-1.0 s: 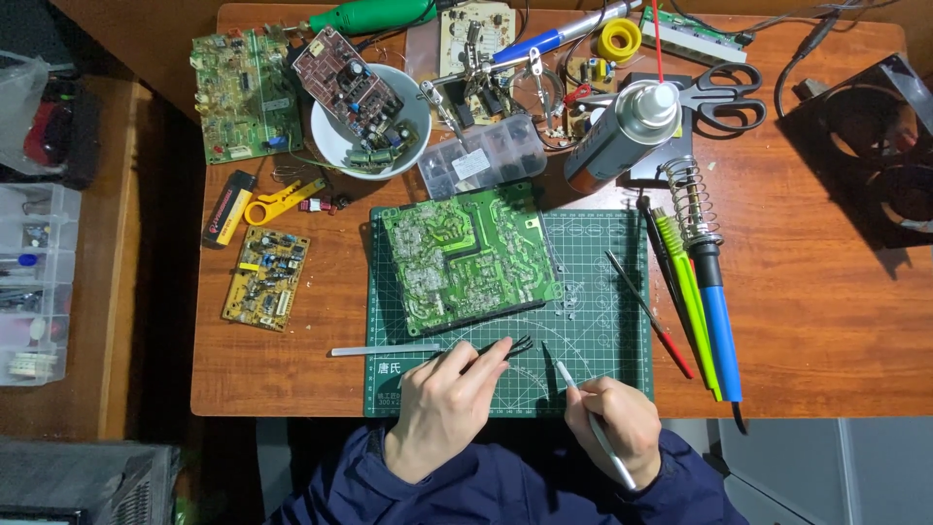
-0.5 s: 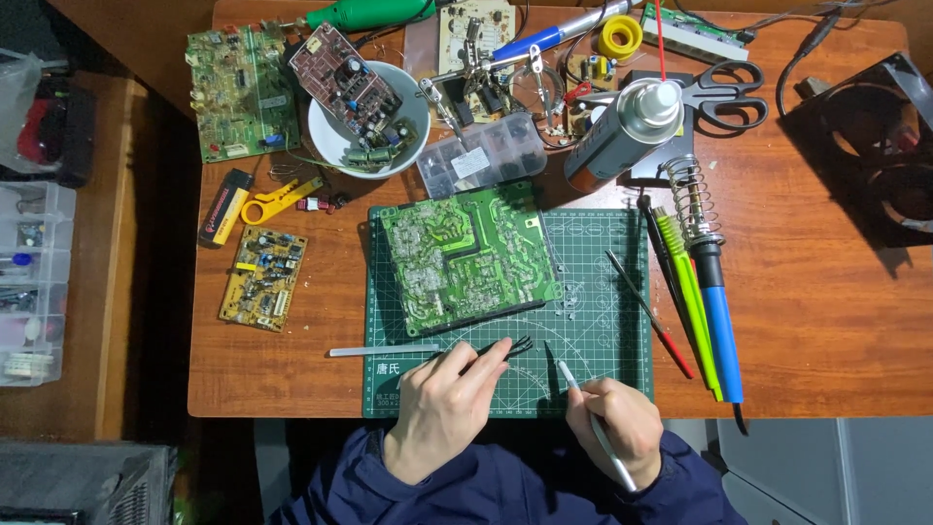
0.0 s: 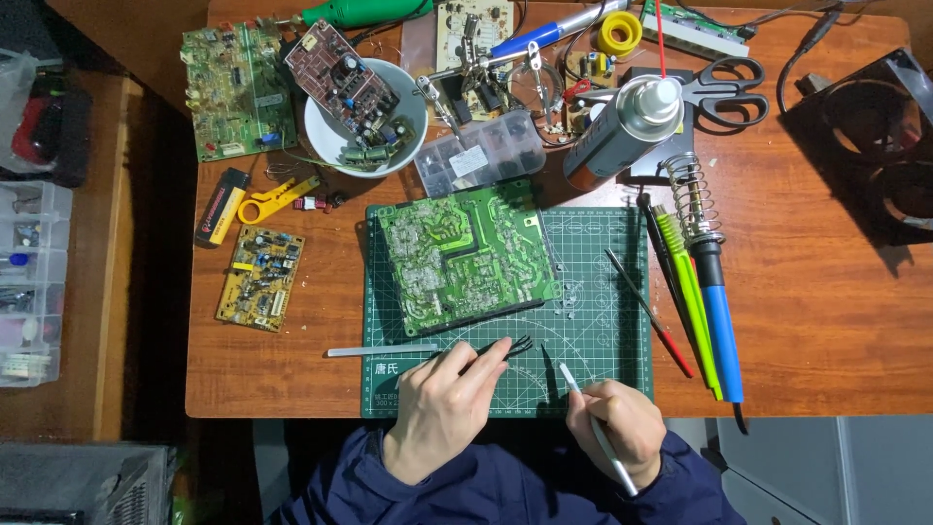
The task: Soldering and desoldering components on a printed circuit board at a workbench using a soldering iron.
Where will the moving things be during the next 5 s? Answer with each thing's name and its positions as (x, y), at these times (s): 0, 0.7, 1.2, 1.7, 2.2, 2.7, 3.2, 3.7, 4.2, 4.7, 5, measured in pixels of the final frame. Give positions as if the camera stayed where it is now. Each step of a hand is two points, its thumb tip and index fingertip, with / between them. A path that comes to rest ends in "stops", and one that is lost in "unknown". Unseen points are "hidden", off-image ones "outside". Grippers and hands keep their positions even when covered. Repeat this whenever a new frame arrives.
black tweezers: (507, 349) (508, 348) (508, 348) (508, 347) (505, 349) (501, 345) (496, 351) (491, 353) (484, 357) stops
silver craft knife: (593, 423) (591, 420) (592, 418) (594, 414) (594, 411) (585, 425) (616, 384) (597, 330) stops
blue-handled soldering iron: (710, 277) (710, 277) (710, 277) (710, 277) (710, 277) (710, 277) (710, 277) (710, 277) (713, 287) (667, 406) (622, 346)
left hand: (503, 362)/(509, 339) (503, 362)/(509, 339) (503, 362)/(509, 339) (502, 361)/(507, 338) (503, 362)/(506, 338) (499, 360)/(503, 335) (497, 362)/(499, 339) (490, 362)/(492, 349) (485, 365)/(483, 354) (470, 364)/(473, 346) (481, 361)/(479, 348)
right hand: (572, 392)/(593, 421) (571, 386)/(592, 416) (571, 386)/(590, 410) (570, 384)/(591, 409) (569, 378)/(588, 416) (570, 391)/(587, 422) (599, 363)/(601, 362) (640, 330)/(659, 309) (715, 325)/(734, 272) (668, 431)/(673, 416) (644, 372)/(607, 315)

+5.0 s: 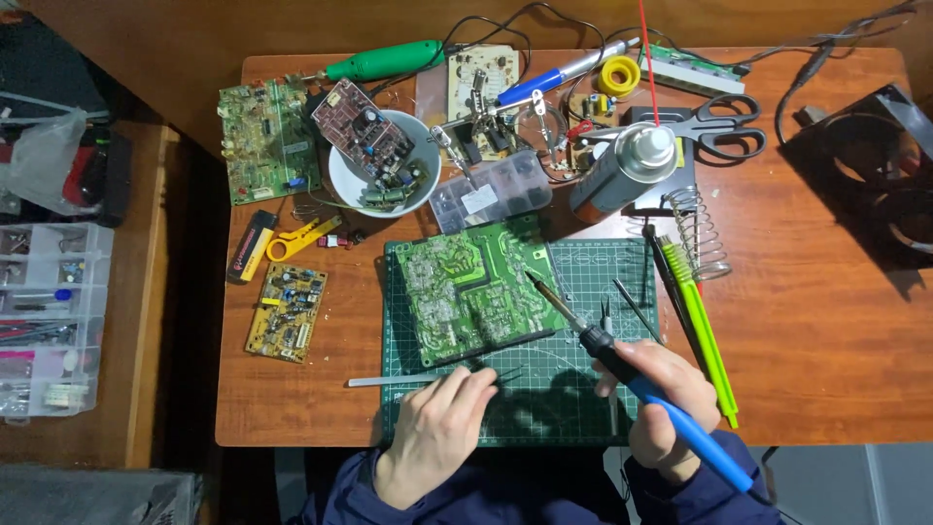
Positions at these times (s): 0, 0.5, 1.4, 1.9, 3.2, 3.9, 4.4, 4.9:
black tweezers: (496, 381) (506, 383) (505, 382) (508, 383) (492, 373) (476, 342) stops
blue-handled soldering iron: (630, 376) (641, 387) (659, 402) (629, 377) (635, 390) (616, 384) stops
left hand: (495, 390)/(492, 377) (500, 393)/(501, 379) (499, 385)/(488, 395) (503, 388)/(488, 398) (481, 389)/(488, 369) (458, 349)/(469, 338) (450, 345)/(470, 336) (450, 348)/(469, 337)
right hand: (651, 402)/(615, 346) (638, 397)/(634, 366) (647, 397)/(658, 370) (604, 374)/(609, 354) (620, 382)/(626, 366) (592, 378)/(610, 371) stops

